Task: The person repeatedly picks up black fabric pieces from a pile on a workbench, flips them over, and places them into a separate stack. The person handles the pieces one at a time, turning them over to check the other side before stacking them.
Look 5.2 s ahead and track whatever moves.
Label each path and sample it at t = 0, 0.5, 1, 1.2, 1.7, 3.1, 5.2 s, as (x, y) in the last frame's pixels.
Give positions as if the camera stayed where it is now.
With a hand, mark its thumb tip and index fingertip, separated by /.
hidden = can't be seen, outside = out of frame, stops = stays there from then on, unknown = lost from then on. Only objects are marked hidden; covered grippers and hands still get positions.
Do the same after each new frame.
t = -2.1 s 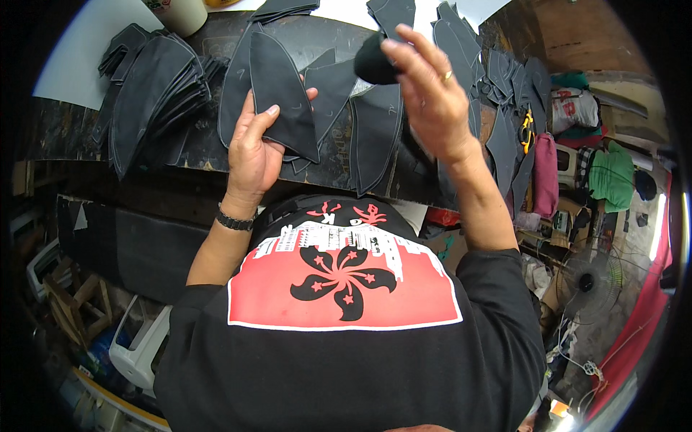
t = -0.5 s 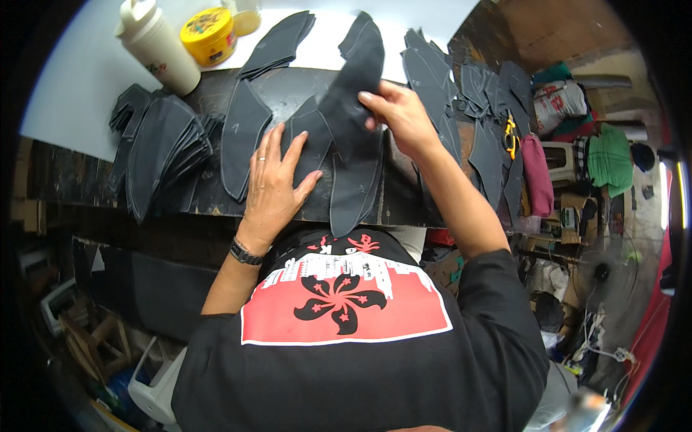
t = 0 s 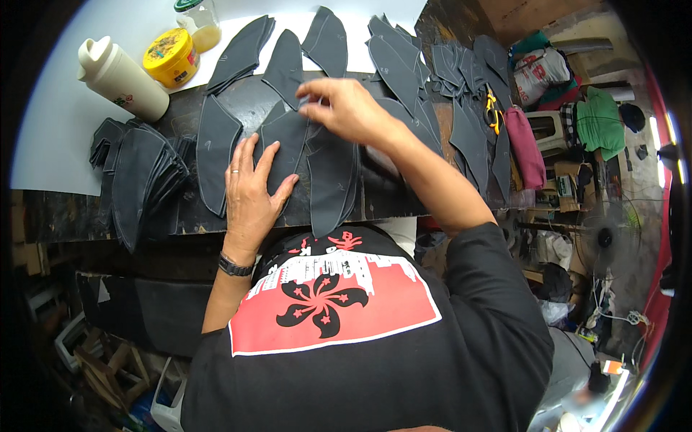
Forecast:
black pointed fabric piece: (284, 146) (284, 146) (284, 146) (284, 146) (289, 153) (262, 149) (266, 157)
left hand: (292, 179)/(275, 144) (286, 177)/(284, 142) (281, 178)/(284, 142) (283, 182)/(283, 145) (288, 195)/(277, 153) (285, 185)/(281, 172) (281, 187)/(261, 146)
right hand: (304, 114)/(303, 93) (397, 156)/(408, 123) (412, 149)/(416, 123) (406, 148)/(417, 119) (322, 133)/(321, 113) (340, 43)/(344, 42) (328, 69)/(336, 52)

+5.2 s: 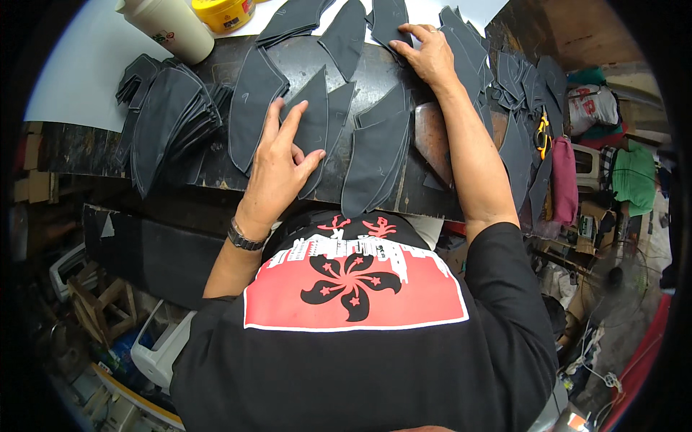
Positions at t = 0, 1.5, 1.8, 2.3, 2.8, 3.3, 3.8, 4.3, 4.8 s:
black pointed fabric piece: (309, 119) (321, 132) (327, 122) (326, 129) (316, 136) (313, 136) stops
bundle of long black fabric pieces: (376, 153) (376, 153) (376, 153) (376, 153) (376, 153) (376, 153) (382, 153) (310, 86) (328, 44)
small stack of black fabric pieces: (389, 24) (388, 24) (388, 24) (384, 12) (393, 9) (394, 30) (394, 14) (394, 6) (393, 7)
left hand: (318, 153)/(306, 107) (309, 141)/(313, 107) (314, 140)/(315, 105) (319, 127)/(322, 94) (312, 128)/(314, 97) (364, 136)/(352, 99) (380, 141)/(384, 106) (275, 35)/(343, 26) outside/(344, 2)
right hand: (390, 44)/(401, 29) (395, 38)/(404, 26) (390, 41)/(399, 24) (385, 44)/(393, 27) (392, 38)/(407, 37) (402, 30)/(409, 31) (404, 23)/(408, 25) (396, 38)/(402, 32) (393, 35)/(405, 31)

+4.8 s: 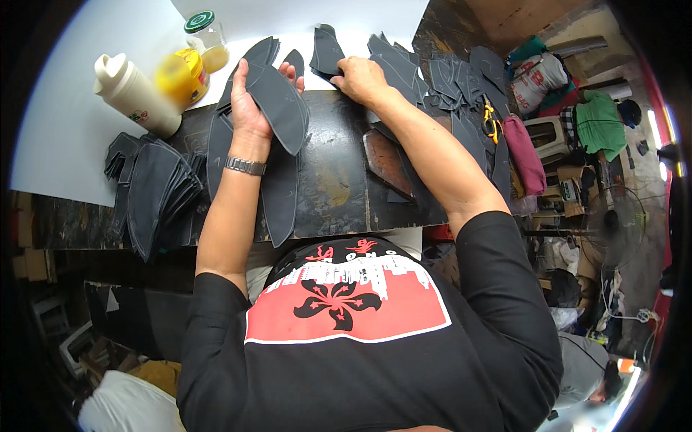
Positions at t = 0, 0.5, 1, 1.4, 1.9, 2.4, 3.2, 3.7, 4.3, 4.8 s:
bundle of long black fabric pieces: (277, 104) (268, 102) (262, 103) (258, 106) (256, 105) (258, 105) (239, 104) (242, 104) stops
black curved fabric piece: hidden hidden hidden hidden (345, 53) (344, 46) (350, 51) (331, 60) (334, 91) (356, 74)
black curved fabric piece: hidden hidden hidden hidden hidden hidden hidden (315, 69) (313, 70) (306, 83)
small stack of black fabric pieces: (327, 53) (328, 50) (331, 49) (336, 47) (296, 60) stops
left hand: (241, 60)/(283, 62) (232, 64)/(277, 60) (226, 65)/(273, 61) (222, 66)/(268, 63) (223, 60)/(262, 62) (230, 61)/(263, 64) (201, 64)/(238, 59) (207, 62)/(242, 58) (212, 62)/(246, 57) (213, 62)/(248, 57)
right hand: (333, 78)/(342, 72) (330, 84)/(342, 72) (334, 87)/(341, 74) (338, 80)/(340, 72) (367, 56)/(363, 47) (373, 48)/(372, 42) (375, 61)/(373, 51) (359, 72)/(353, 68) (358, 120)/(358, 116) (372, 83)/(371, 76)

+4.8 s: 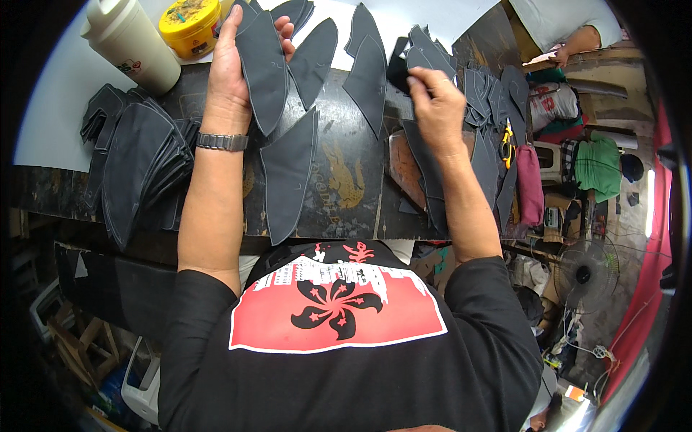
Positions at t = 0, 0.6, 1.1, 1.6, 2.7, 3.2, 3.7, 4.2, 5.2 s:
bundle of long black fabric pieces: (263, 69) (266, 71) (265, 69) (265, 64) (271, 70) (275, 69) (275, 68) (277, 68) (280, 82)
black curved fabric piece: (400, 67) (347, 86) (346, 87) (345, 85) (350, 203) stops
black curved fabric piece: (367, 84) (367, 84) (367, 84) (365, 90) (367, 172) stops
small stack of black fabric pieces: (362, 28) (362, 28) (362, 28) (362, 28) (364, 38) (367, 40) (371, 43) (368, 44) (381, 54)
left hand: (236, 11)/(279, 14) (237, 11)/(279, 16) (237, 12)/(280, 17) (234, 7)/(282, 22) (243, 13)/(282, 19) (248, 11)/(286, 21) (250, 13)/(286, 20) (251, 10)/(287, 23) (257, 7)/(288, 20)
right hand: (412, 80)/(413, 72) (360, 102)/(388, 81) (360, 107)/(391, 71) (361, 102)/(368, 71) (365, 60)/(383, 48) (372, 49)/(386, 29) (381, 48)/(389, 22) (364, 42)/(385, 32) (346, 165)/(346, 137)

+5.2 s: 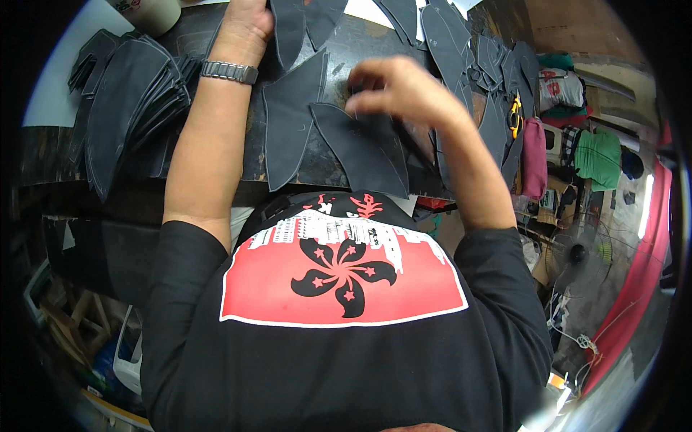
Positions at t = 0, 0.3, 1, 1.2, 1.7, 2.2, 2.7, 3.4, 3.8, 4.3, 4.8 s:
bundle of long black fabric pieces: (288, 24) (287, 21) (283, 11) stops
black curved fabric piece: (357, 149) (360, 156) (374, 122) (375, 122) (378, 100) (375, 83) (373, 85) (376, 88) (393, 58) (388, 61) (445, 41)
black curved fabric piece: (378, 124) (378, 124) (384, 166) (387, 167) (378, 141) (375, 121) stops
right hand: (354, 111)/(354, 84) (344, 137)/(349, 116) (364, 105)/(362, 68) (359, 106)/(358, 69) (376, 68)/(378, 53) (384, 55)/(387, 33) (373, 65)/(384, 46) (385, 56)/(392, 51) (424, 47)/(428, 28) (420, 47)/(422, 34) (465, 41)/(491, 21)

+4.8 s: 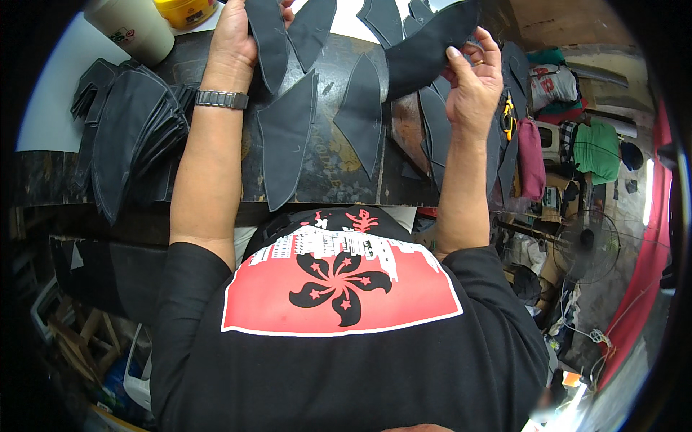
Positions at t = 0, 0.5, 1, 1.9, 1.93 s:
black curved fabric piece: (428, 52) (354, 135) (358, 121) (344, 129) (344, 130)
black curved fabric piece: (360, 117) (360, 117) (360, 117) (337, 73) (336, 73)
right hand: (448, 50)/(472, 26) (372, 118)/(370, 81) (363, 104)/(380, 65) (346, 114)/(354, 63) (347, 114)/(353, 64)

